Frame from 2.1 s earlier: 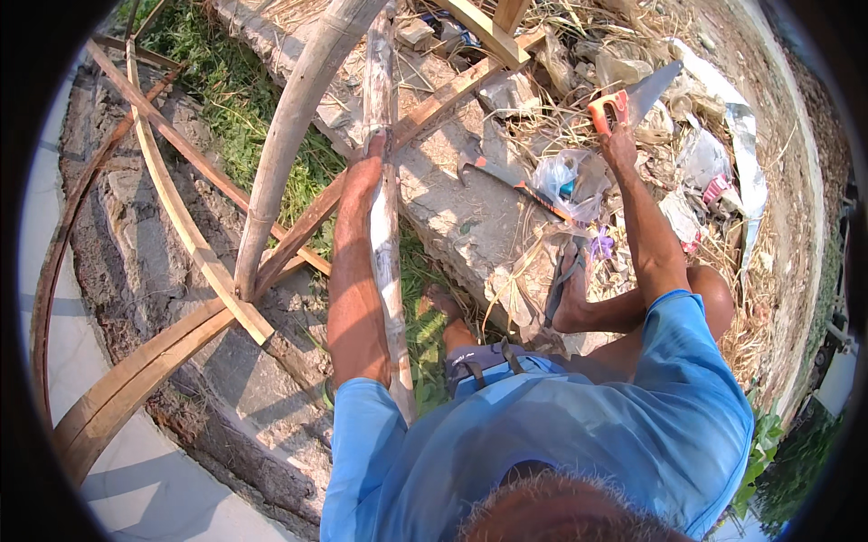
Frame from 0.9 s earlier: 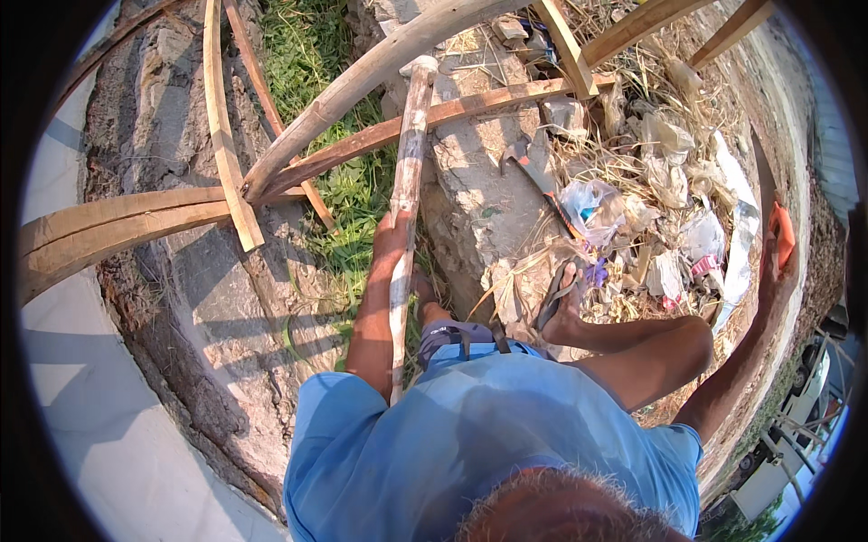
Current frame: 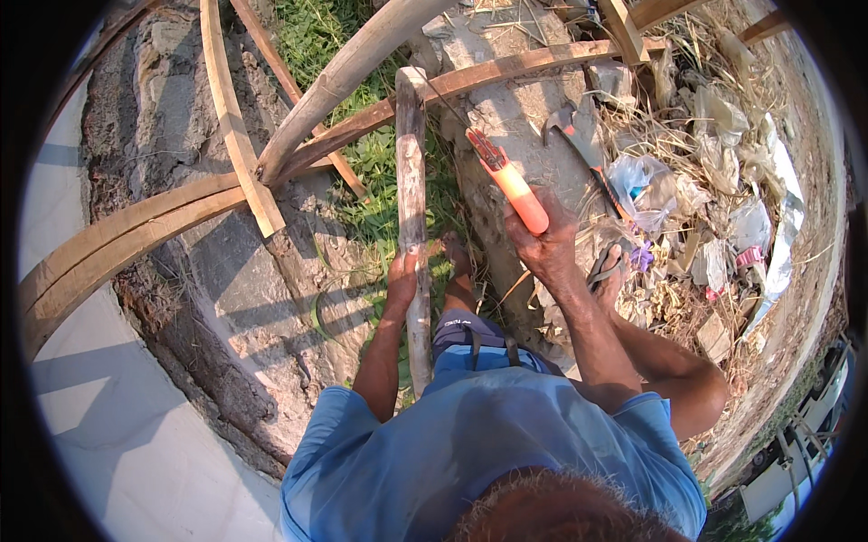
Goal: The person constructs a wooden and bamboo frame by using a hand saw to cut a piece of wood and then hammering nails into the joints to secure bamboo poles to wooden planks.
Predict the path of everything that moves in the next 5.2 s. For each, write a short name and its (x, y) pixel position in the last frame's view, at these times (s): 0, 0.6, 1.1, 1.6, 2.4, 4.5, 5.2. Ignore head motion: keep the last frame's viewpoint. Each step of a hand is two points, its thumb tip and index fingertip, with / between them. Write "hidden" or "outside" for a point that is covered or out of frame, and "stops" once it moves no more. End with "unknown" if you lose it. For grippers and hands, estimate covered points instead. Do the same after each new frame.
weathered grey bamboo pole: (412, 220) (415, 205) (411, 211) (417, 212) (414, 211) (415, 205) (413, 197)
hand saw with orange handle: (477, 142) (490, 127) (479, 130) (471, 138) (471, 166) (451, 129) (453, 134)
left hand: (411, 249)/(416, 252) (427, 198)/(404, 189) (403, 70)/(392, 78) (400, 78)/(396, 88) stops
right hand: (508, 206)/(517, 195) (534, 195)/(539, 189) (507, 199)/(523, 172) (502, 216)/(506, 168) (506, 257)/(511, 204) (498, 221)/(494, 168) (500, 220)/(499, 163)

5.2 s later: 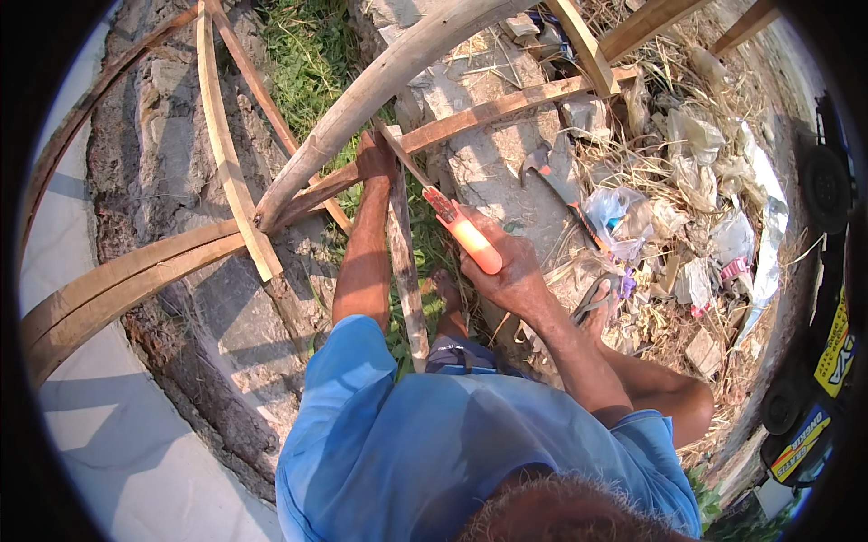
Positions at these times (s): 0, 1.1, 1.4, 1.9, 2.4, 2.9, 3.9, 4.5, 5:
weathered grey bamboo pole: (401, 244) (411, 258) (410, 252) (416, 247) (413, 254) (412, 257) (402, 182) (398, 181) (413, 264)
hand saw with orange handle: (430, 192) (440, 195) (432, 199) (417, 173) (432, 207) (458, 248) (425, 199) (413, 176) (434, 212)
left hand: (382, 130)/(377, 138) (400, 152)/(370, 152) (419, 200)/(384, 196) (421, 198)/(394, 195) (418, 202)/(391, 200) (415, 201)/(391, 199) (423, 201)/(401, 198) (421, 200)/(398, 198) (415, 203)/(394, 201)
right hand: (475, 268)/(472, 217) (472, 260)/(474, 213) (466, 261)/(464, 214) (460, 239)/(452, 193) (470, 285)/(468, 232) (489, 305)/(482, 257) (462, 259)/(451, 207) (450, 248)/(452, 205) (471, 289)/(466, 244)

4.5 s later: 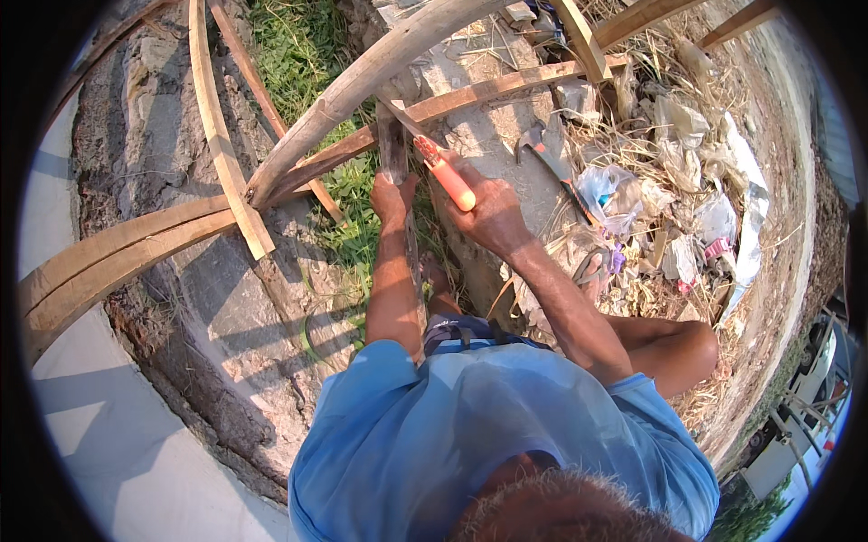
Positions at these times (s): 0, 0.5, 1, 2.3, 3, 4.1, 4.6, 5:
weathered grey bamboo pole: (393, 156) (407, 239) (405, 240) (405, 230) (408, 235) (419, 235) (455, 216) (556, 109)
hand saw with orange handle: (422, 142) (445, 178) (474, 201) (469, 189) (410, 135) (659, 178) (652, 181) (652, 181)
left hand: (417, 175)/(392, 173) (410, 178)/(388, 176) (409, 176)/(390, 176) (409, 178)/(393, 174) (414, 175)/(399, 168) (429, 190)/(414, 177) (546, 123)/(469, 52) unknown
right hand: (459, 215)/(460, 172) (481, 254)/(478, 208) (505, 271)/(500, 224) (501, 256)/(498, 208) (459, 195)/(451, 149) (682, 245)/(677, 217) (601, 238)/(596, 179) (467, 344)/(439, 266)

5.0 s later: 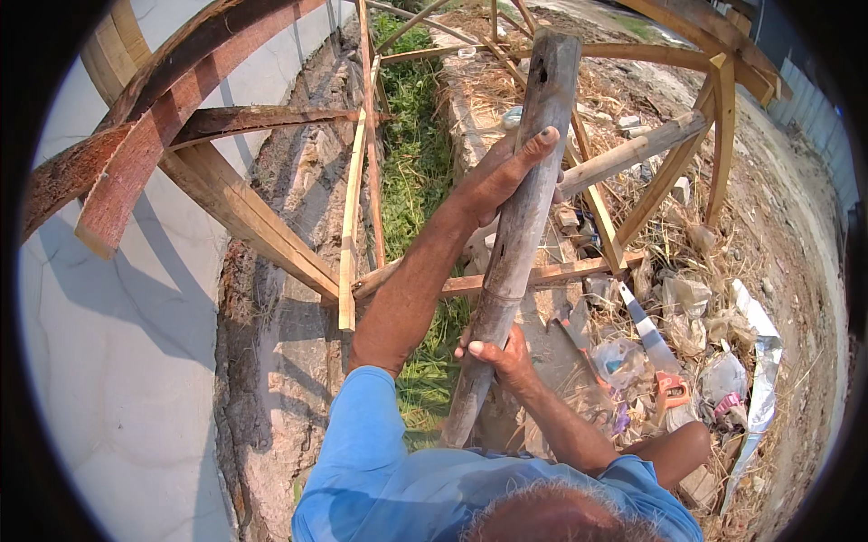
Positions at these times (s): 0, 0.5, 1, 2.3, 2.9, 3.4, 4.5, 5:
weathered grey bamboo pole: (522, 224) (557, 266) (608, 298) (594, 125) (377, 153) (372, 147) (386, 162) (441, 181)
left hand: (560, 141)/(552, 146) (499, 378)/(500, 325) (531, 418)/(535, 373) (491, 222)/(464, 150) (367, 145)/(367, 141) (347, 144)/(359, 136) unknown
right hand: (480, 346)/(477, 321) (540, 283)/(541, 269) (604, 301)/(601, 280) (607, 195)/(632, 141) (457, 196)/(455, 152) (440, 190)/(449, 146) (432, 196)/(439, 148) (629, 361)/(626, 363)

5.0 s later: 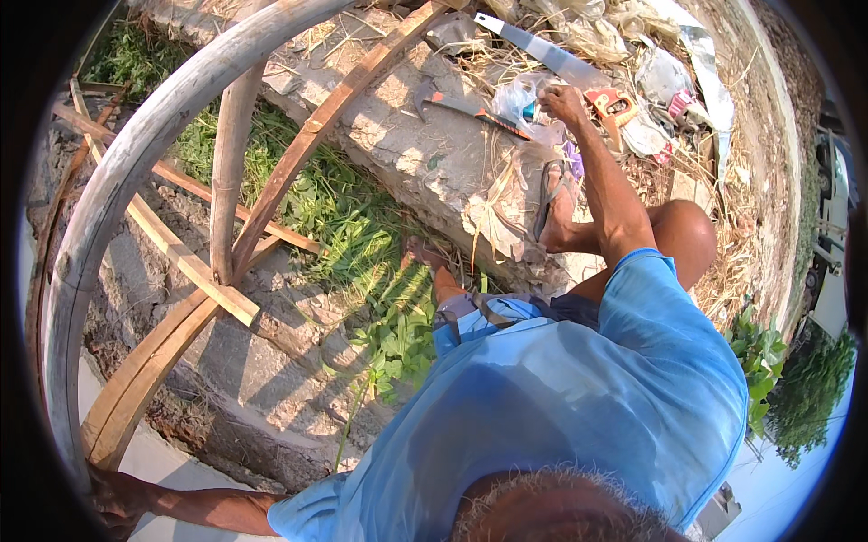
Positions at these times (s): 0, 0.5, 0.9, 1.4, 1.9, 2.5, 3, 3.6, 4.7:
weathered grey bamboo pole: (128, 158) (209, 79) (223, 62) (94, 194) (71, 284) (81, 268) (111, 232) (116, 228) (150, 188)
metal nail: hidden hidden hidden (170, 119) hidden hidden hidden (63, 414) (74, 438)
right hand: (541, 94)/(538, 97) (529, 120)/(541, 116) (540, 109)/(549, 112) (246, 115)/(219, 94) unknown

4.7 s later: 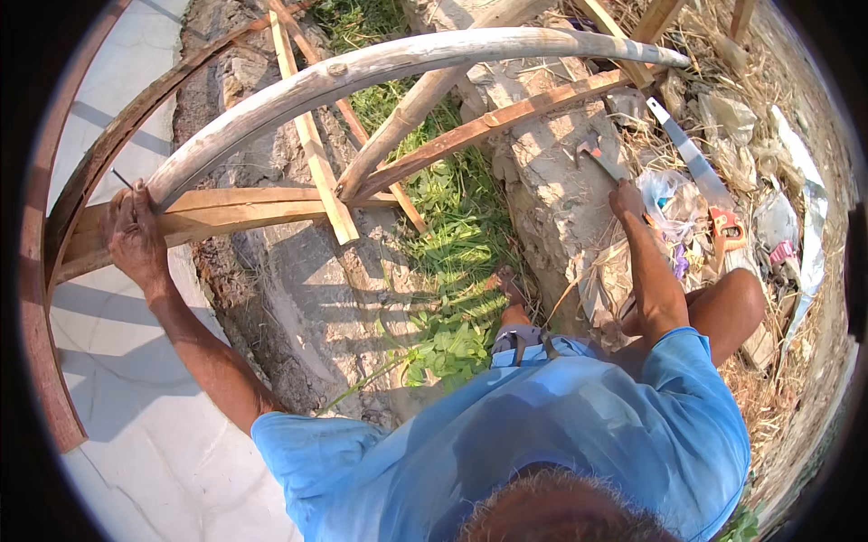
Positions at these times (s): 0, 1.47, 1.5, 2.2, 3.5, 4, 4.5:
weathered grey bamboo pole: (380, 62) (346, 60) (339, 64) (313, 72) (245, 65) (213, 93) (211, 94)
claw hammer with orange and black grip: (613, 173) (167, 156) (170, 177) (308, 50) (76, 133) (88, 120) (81, 134)
metal nail: (123, 180) (137, 149) (138, 147) (96, 153) (96, 153) (96, 153) hidden
left hand: (142, 186)/(138, 188) (149, 161)/(149, 162) (148, 160)/(147, 161) (201, 181)/(209, 175) (108, 185)/(128, 131) (92, 199)/(111, 146) (89, 204)/(107, 153)
right hand: (617, 192)/(620, 185) (194, 181)/(215, 173) (196, 186)/(216, 174) (329, 76)/(333, 46) unknown

